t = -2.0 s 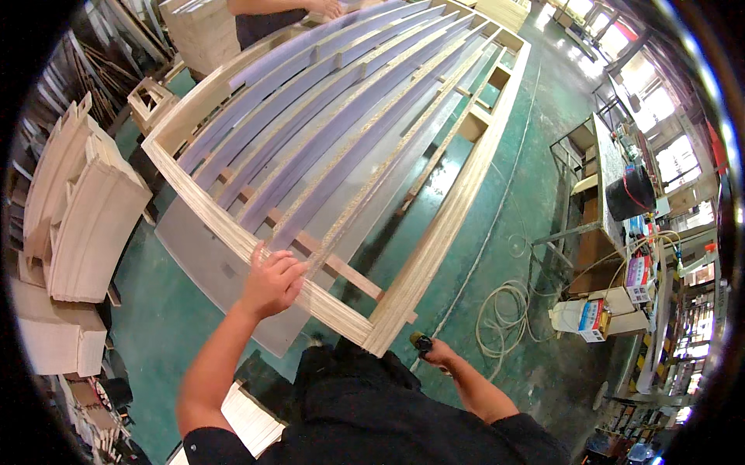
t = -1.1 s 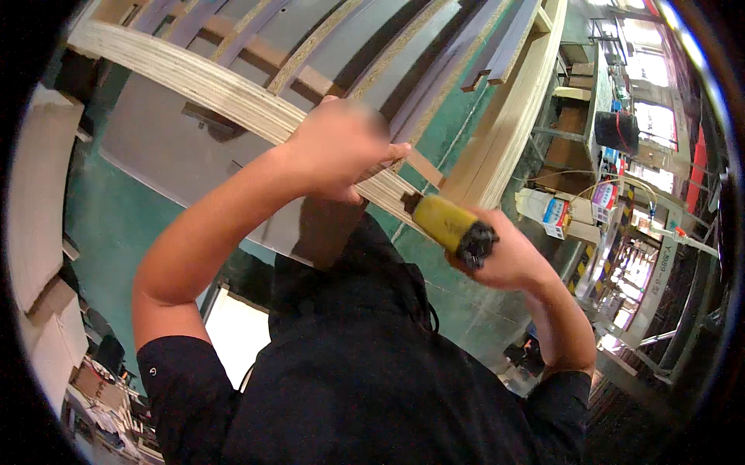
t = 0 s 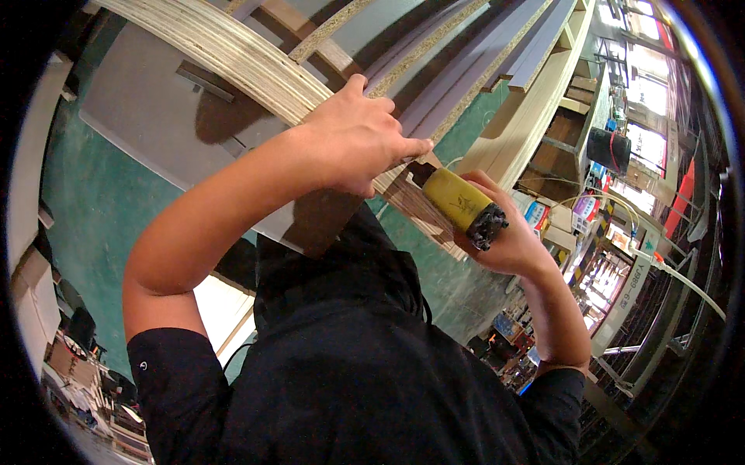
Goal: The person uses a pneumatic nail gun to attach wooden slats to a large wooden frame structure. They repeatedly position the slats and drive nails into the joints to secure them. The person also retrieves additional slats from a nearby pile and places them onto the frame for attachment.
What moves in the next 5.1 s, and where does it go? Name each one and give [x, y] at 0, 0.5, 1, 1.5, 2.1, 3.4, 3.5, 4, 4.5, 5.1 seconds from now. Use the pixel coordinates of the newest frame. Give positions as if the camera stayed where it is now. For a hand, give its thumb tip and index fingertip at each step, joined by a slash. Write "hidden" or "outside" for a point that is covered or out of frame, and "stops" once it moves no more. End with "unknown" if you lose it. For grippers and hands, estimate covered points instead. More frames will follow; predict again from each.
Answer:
yellow pneumatic nail gun: [463, 205] [464, 203] [464, 201] [465, 200] [464, 201] [434, 151] [440, 147] [430, 143] stops
left hand: [364, 189]/[420, 147] [363, 190]/[420, 148] [364, 189]/[419, 146] [363, 189]/[418, 147] [361, 189]/[418, 147] [349, 93]/[380, 86] [355, 93]/[388, 89] [343, 99]/[374, 96] [345, 100]/[373, 96] [311, 47]/[342, 40]
right hand: [456, 234]/[449, 192] [451, 242]/[455, 179] [452, 237]/[454, 185] [452, 238]/[452, 197] [453, 237]/[453, 199] [413, 189]/[409, 148] [417, 187]/[411, 146] [422, 185]/[413, 148] [421, 195]/[412, 148] [427, 192]/[416, 147]

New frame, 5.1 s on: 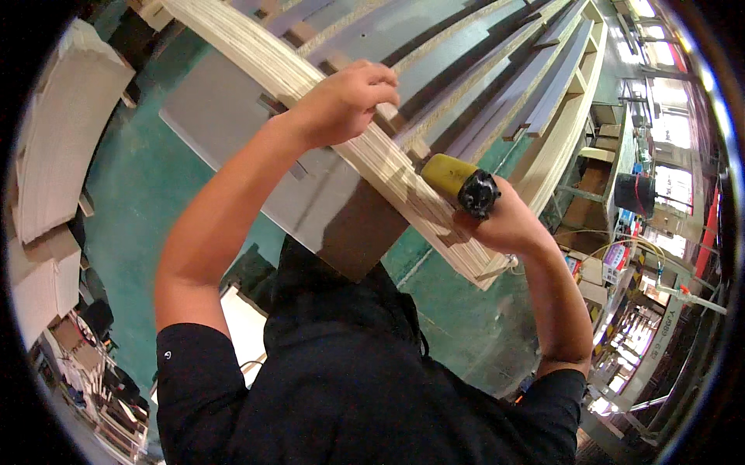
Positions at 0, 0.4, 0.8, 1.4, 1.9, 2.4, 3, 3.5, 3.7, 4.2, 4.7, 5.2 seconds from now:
yellow pneumatic nail gun: [461, 184] [421, 156] [411, 134] [412, 138] [413, 140] [431, 122] [357, 71] [357, 68] [360, 68] [358, 69] [366, 85] [382, 135]
left hand: [370, 102]/[393, 98] [352, 112]/[381, 105] [350, 107]/[381, 111] [353, 107]/[380, 111] [354, 107]/[379, 110] [318, 68]/[344, 61] [293, 105]/[341, 57] [289, 106]/[337, 59] [288, 107]/[339, 61] [288, 107]/[338, 59] [289, 103]/[339, 57] [285, 100]/[315, 67]
right hand: [456, 220]/[448, 185] [411, 190]/[414, 161] [403, 166]/[404, 138] [404, 168]/[403, 140] [407, 172]/[407, 144] [422, 157]/[423, 130] [352, 101]/[350, 82] [347, 101]/[350, 79] [347, 100]/[353, 80] [348, 100]/[351, 81] [358, 119]/[356, 94] [372, 175]/[378, 142]

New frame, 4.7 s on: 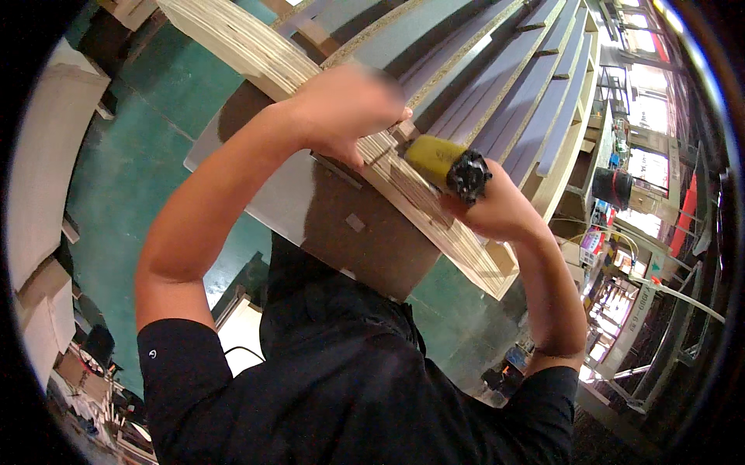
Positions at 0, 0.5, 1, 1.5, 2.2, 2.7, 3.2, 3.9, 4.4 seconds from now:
yellow pneumatic nail gun: [448, 166] [461, 215] [400, 124] [380, 99] [379, 89] [379, 91] [380, 93] [381, 94] [389, 98]
left hand: [353, 159]/[405, 114] [347, 155]/[384, 126] [286, 110]/[355, 49] [289, 112]/[352, 62] [294, 109]/[353, 60] [292, 109]/[354, 57] [299, 97]/[352, 59] [290, 109]/[352, 58] [291, 108]/[351, 60]
right hand: [445, 203]/[435, 170] [454, 249]/[457, 221] [393, 158]/[392, 121] [376, 129]/[372, 99] [368, 124]/[374, 101] [370, 123]/[375, 104] [371, 129]/[376, 106] [374, 128]/[377, 103] [379, 132]/[382, 109]

